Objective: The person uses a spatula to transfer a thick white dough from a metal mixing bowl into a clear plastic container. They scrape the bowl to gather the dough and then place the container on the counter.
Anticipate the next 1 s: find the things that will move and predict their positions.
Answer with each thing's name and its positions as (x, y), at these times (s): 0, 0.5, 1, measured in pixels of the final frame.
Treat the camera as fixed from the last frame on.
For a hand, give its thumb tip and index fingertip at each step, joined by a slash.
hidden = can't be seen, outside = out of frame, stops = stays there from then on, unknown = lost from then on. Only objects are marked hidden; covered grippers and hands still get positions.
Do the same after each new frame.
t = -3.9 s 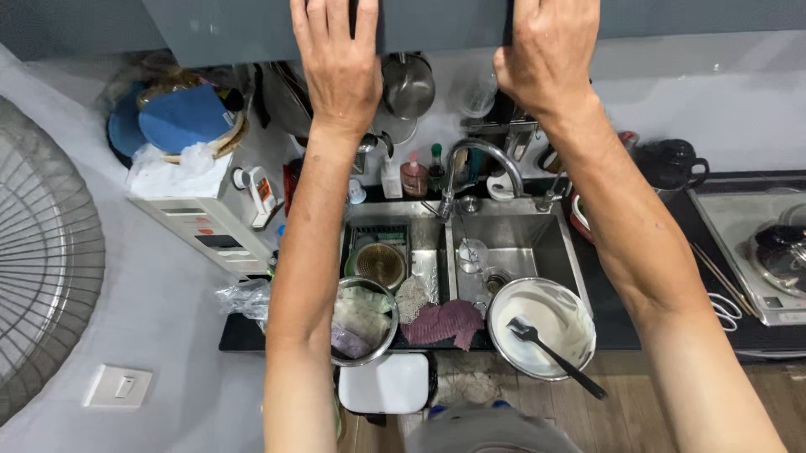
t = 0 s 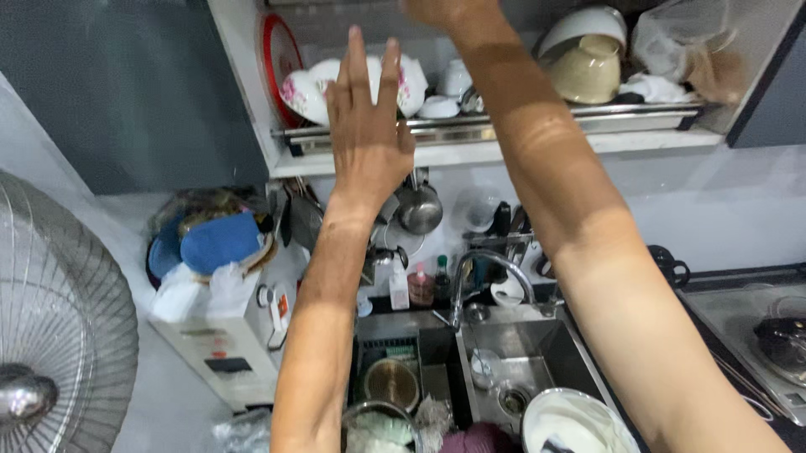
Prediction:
left hand: (396, 123)/(395, 47) (397, 131)/(394, 55) (367, 119)/(317, 80)

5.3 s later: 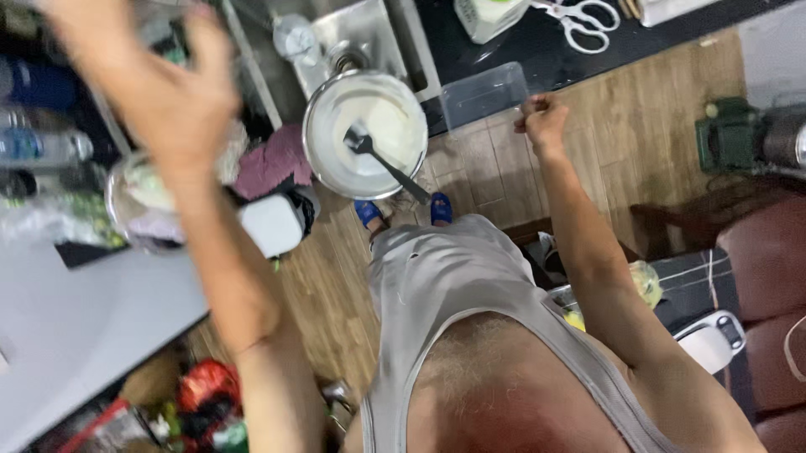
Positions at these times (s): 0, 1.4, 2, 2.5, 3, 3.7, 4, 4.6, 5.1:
metal mixing bowl: (365, 135) (369, 135) (398, 118) (440, 106) (440, 106) (428, 109) (430, 110) (427, 109) (435, 102)
black spatula: (387, 164) (326, 144) (402, 141) (540, 63) (633, 46) (557, 114) (567, 70) (524, 113) (519, 113)
left hand: (201, 29)/outside (311, 161)/(327, 156) (338, 161)/(357, 161) (377, 143)/(396, 163) (373, 134)/(386, 167) (355, 133)/(372, 166) (359, 131)/(371, 166) (356, 132)/(375, 162) (370, 124)/(386, 157)
right hand: (523, 98)/(527, 97) (377, 143)/(380, 135) (428, 150)/(422, 134) (505, 78)/(501, 72) (559, 83)/(551, 60) (541, 136)/(532, 119) (532, 98)/(524, 80) (523, 117)/(509, 109) (526, 112)/(508, 110)

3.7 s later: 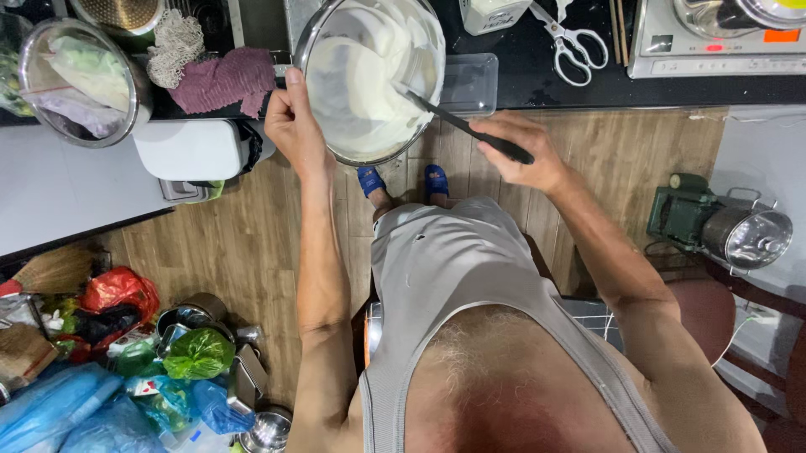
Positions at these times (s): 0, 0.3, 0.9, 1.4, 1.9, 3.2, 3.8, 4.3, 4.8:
metal mixing bowl: (369, 78) (370, 79) (369, 77) (383, 74) (359, 70) (356, 61) (332, 57) (306, 59) (317, 52)
black spatula: (461, 123) (468, 78) (458, 115) (457, 114) (500, 99) (480, 103) (462, 94) (416, 96) (462, 57)
clear plastic container: (465, 84) (465, 84) (465, 84) (465, 84) (465, 84) (465, 84) (465, 84) (417, 67) (402, 68)
left hand: (291, 77)/(304, 118) (294, 76)/(302, 118) (293, 76)/(308, 116) (314, 74)/(325, 115) (294, 74)/(309, 111) (291, 65)/(304, 106) (258, 66)/(277, 108) (235, 74)/(260, 114) (256, 59)/(274, 99)
right hand: (482, 147)/(477, 126) (481, 105)/(477, 83) (479, 122)/(471, 110) (485, 119)/(471, 111) (544, 114)/(532, 103) (499, 134)/(497, 114) (472, 123)/(467, 106) (437, 120)/(430, 103) (513, 76)/(504, 64)

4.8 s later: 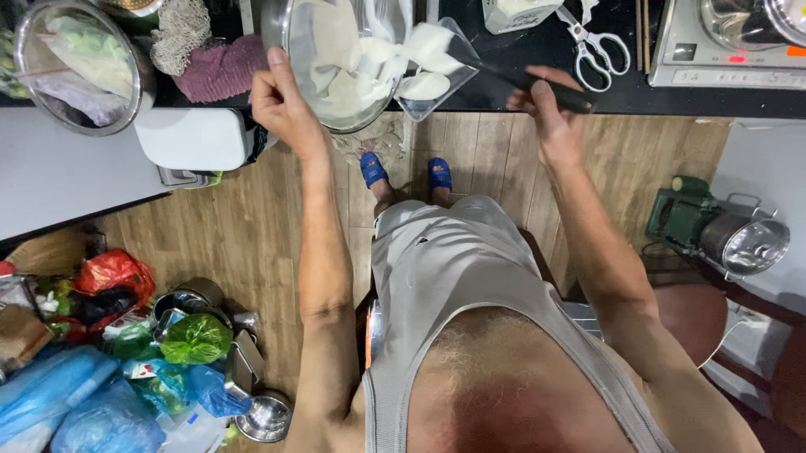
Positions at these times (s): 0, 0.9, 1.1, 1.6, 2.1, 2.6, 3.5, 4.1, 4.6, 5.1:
metal mixing bowl: (340, 53) (361, 40) (370, 40) (368, 37) (371, 37) (375, 33) (397, 28) (412, 20) (421, 19) (420, 15)
black spatula: (500, 73) (423, 49) (418, 21) outside outside (406, 135) (476, 56) (477, 65) (520, 65) (494, 57)
left hand: (273, 56)/(290, 97) (306, 42)/(313, 84) (313, 42)/(318, 85) (317, 42)/(320, 85) (322, 41)/(326, 83) (320, 36)/(324, 78) (371, 42)/(354, 81) (402, 44)/(377, 78) (416, 39)/(388, 74) (417, 38)/(388, 72)
right hand: (538, 83)/(530, 70) (421, 45)/(425, 38) (414, 25)/(421, 17) outside outside (420, 161)/(414, 143) (483, 58)/(482, 50) (482, 62)/(481, 65) (518, 56)/(515, 55) (494, 55)/(498, 57)

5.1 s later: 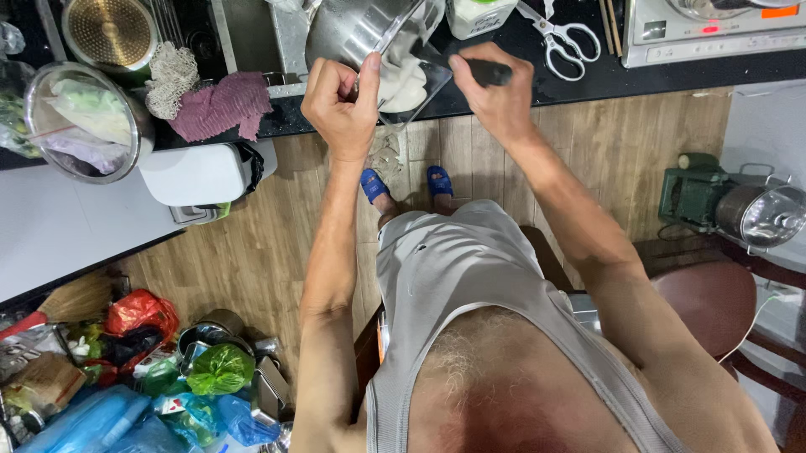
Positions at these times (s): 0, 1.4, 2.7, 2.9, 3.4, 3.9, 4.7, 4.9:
black spatula: (453, 63) (403, 153) (457, 92) (465, 92) (437, 55) (448, 83) (476, 87) (476, 88)
left hand: (374, 56)/(352, 91) (372, 50)/(350, 87) (361, 44)/(341, 84) (366, 43)/(344, 81) (376, 45)/(353, 82) (368, 46)/(347, 86) (358, 43)/(335, 85) (349, 37)/(329, 83)
right hand: (453, 61)/(458, 63) (410, 170)/(403, 155) (469, 89)/(468, 93) (480, 90)/(478, 91) (443, 53)/(442, 53) (457, 80)/(460, 84) (500, 89)/(496, 88) (508, 94)/(500, 88)

